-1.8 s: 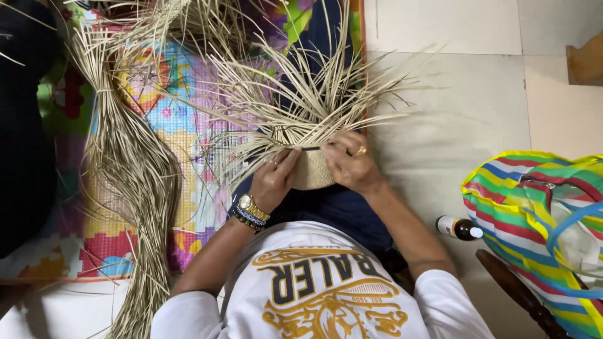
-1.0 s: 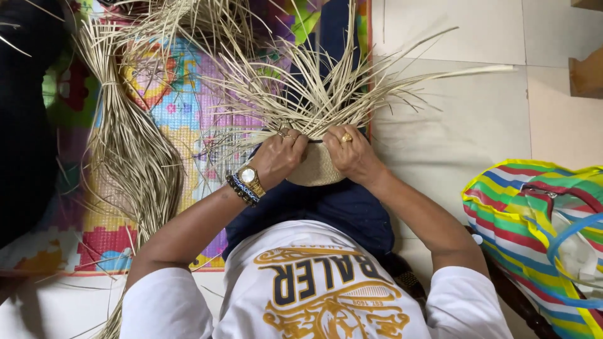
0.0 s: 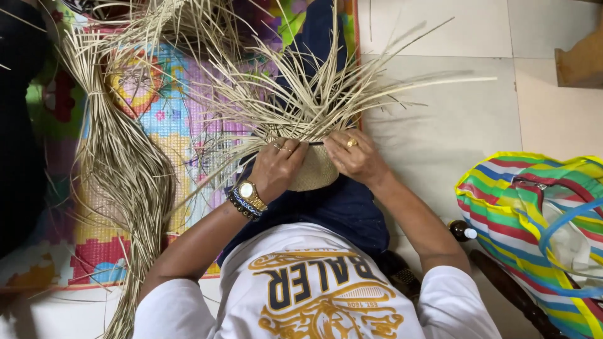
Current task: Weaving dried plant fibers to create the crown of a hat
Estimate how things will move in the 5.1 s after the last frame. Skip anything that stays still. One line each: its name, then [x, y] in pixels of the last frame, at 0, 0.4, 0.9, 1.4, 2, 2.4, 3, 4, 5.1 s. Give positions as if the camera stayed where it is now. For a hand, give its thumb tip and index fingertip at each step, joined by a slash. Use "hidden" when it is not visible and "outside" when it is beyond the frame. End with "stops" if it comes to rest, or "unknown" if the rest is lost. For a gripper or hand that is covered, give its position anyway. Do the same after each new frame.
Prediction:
left hand: [304, 148]/[305, 145] [306, 149]/[307, 143] [303, 153]/[302, 148] [274, 175]/[275, 169] [283, 169]/[275, 159] [275, 160]/[272, 157] [286, 160]/[283, 156] [289, 149]/[292, 142] [282, 159]/[286, 154]
right hand: [325, 145]/[327, 142] [326, 141]/[327, 139] [334, 140]/[333, 139] [356, 147]/[353, 133] [350, 145]/[342, 138] [285, 182]/[281, 183] [313, 151]/[311, 147] [312, 145]/[318, 143] [357, 152]/[346, 145]

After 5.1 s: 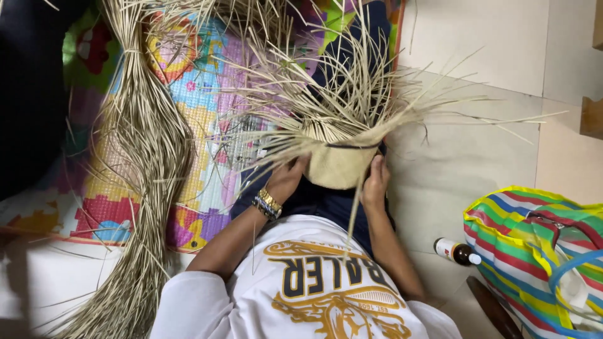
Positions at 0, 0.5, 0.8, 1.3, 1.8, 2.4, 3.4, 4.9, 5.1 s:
partly woven straw hat crown: [339, 153] [340, 143] [343, 143] [338, 145] [340, 145] [335, 147] [341, 147] [360, 165] [341, 157]
left hand: [304, 151]/[307, 147] [322, 157]/[311, 135] [315, 152]/[313, 140] [324, 137]/[329, 132] [323, 130]/[327, 127] [304, 137]/[307, 135] [336, 141]/[337, 137] [325, 162]/[327, 144] [312, 144]/[314, 129]
right hand: [378, 157]/[367, 149] [375, 154]/[371, 157] [314, 162]/[312, 160] [349, 148]/[349, 142] [349, 139]/[351, 138] [362, 153]/[363, 149] [359, 144]/[361, 143] [410, 189]/[402, 170] [429, 204]/[422, 185]

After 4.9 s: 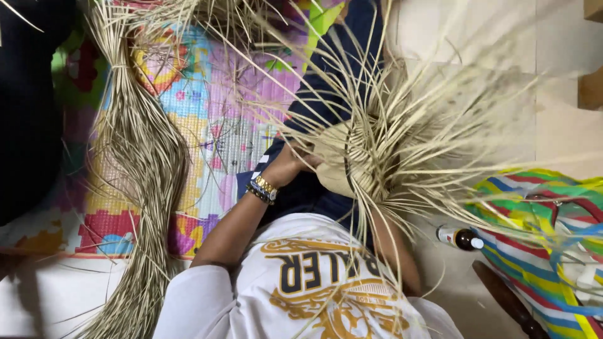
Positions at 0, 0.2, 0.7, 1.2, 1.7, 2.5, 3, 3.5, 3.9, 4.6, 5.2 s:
partly woven straw hat crown: [352, 158] [332, 152] [331, 152] [333, 151] [333, 149] [322, 149] stops
left hand: [316, 158]/[317, 140] [301, 142]/[303, 126] [295, 134]/[300, 125] [292, 128]/[296, 116] [323, 189]/[304, 141] [274, 129]/[285, 124] [255, 124]/[261, 125] [165, 130]/[88, 141] [308, 184]/[290, 123] [232, 157]/[234, 153] [215, 172]/[215, 167]
right hand: [404, 178]/[395, 159] [424, 191]/[416, 172] [465, 186]/[462, 167] [529, 296]/[530, 291] [309, 155]/[291, 139] [343, 160]/[355, 156] [385, 145]/[401, 143] [484, 105]/[484, 100] [325, 194]/[310, 143] [365, 157]/[359, 134] [369, 157]/[359, 132]

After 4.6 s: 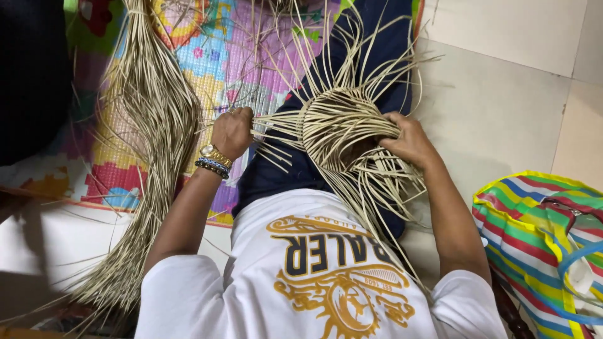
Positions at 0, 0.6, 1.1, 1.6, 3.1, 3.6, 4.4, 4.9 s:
partly woven straw hat crown: [341, 132] [341, 132] [341, 129] [336, 123] [354, 125] [341, 123] [343, 120] [338, 129]
left hand: [246, 127]/[249, 123] [227, 140]/[227, 135] [216, 138]/[225, 139] [149, 119]/[141, 88] [383, 180]/[387, 172] [377, 163]/[382, 160] [350, 144]/[307, 80] [274, 127]/[275, 121]
right hand: [384, 145]/[381, 120] [388, 146]/[382, 119] [471, 148]/[473, 139] unknown

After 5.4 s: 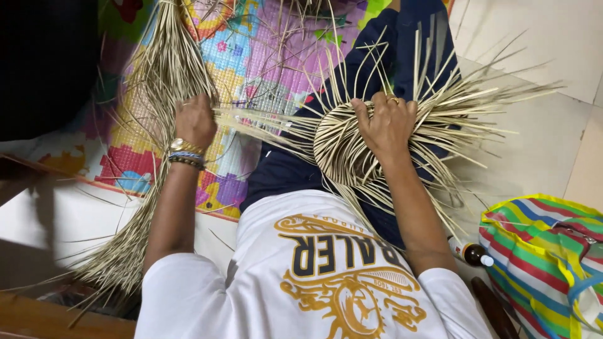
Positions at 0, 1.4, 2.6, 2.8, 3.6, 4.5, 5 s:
left hand: [211, 112]/[206, 105] [315, 149]/[316, 147] stops
right hand: [353, 103]/[376, 105] [331, 143]/[334, 139] [327, 136]/[322, 132] [385, 129]/[378, 126] [350, 176]/[348, 142] [368, 130]/[385, 128] [488, 152]/[494, 158]

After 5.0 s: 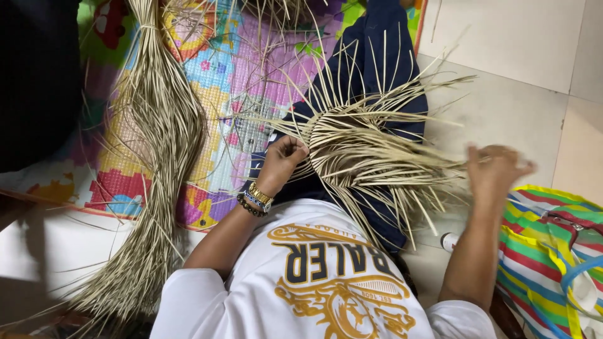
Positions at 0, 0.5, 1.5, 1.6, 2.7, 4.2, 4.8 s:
right hand: [474, 147]/[481, 152] [313, 190]/[310, 184] [318, 150]/[313, 149] [310, 162]/[307, 160] [299, 139]/[300, 136] [312, 130]/[317, 133] [294, 155]/[290, 148]

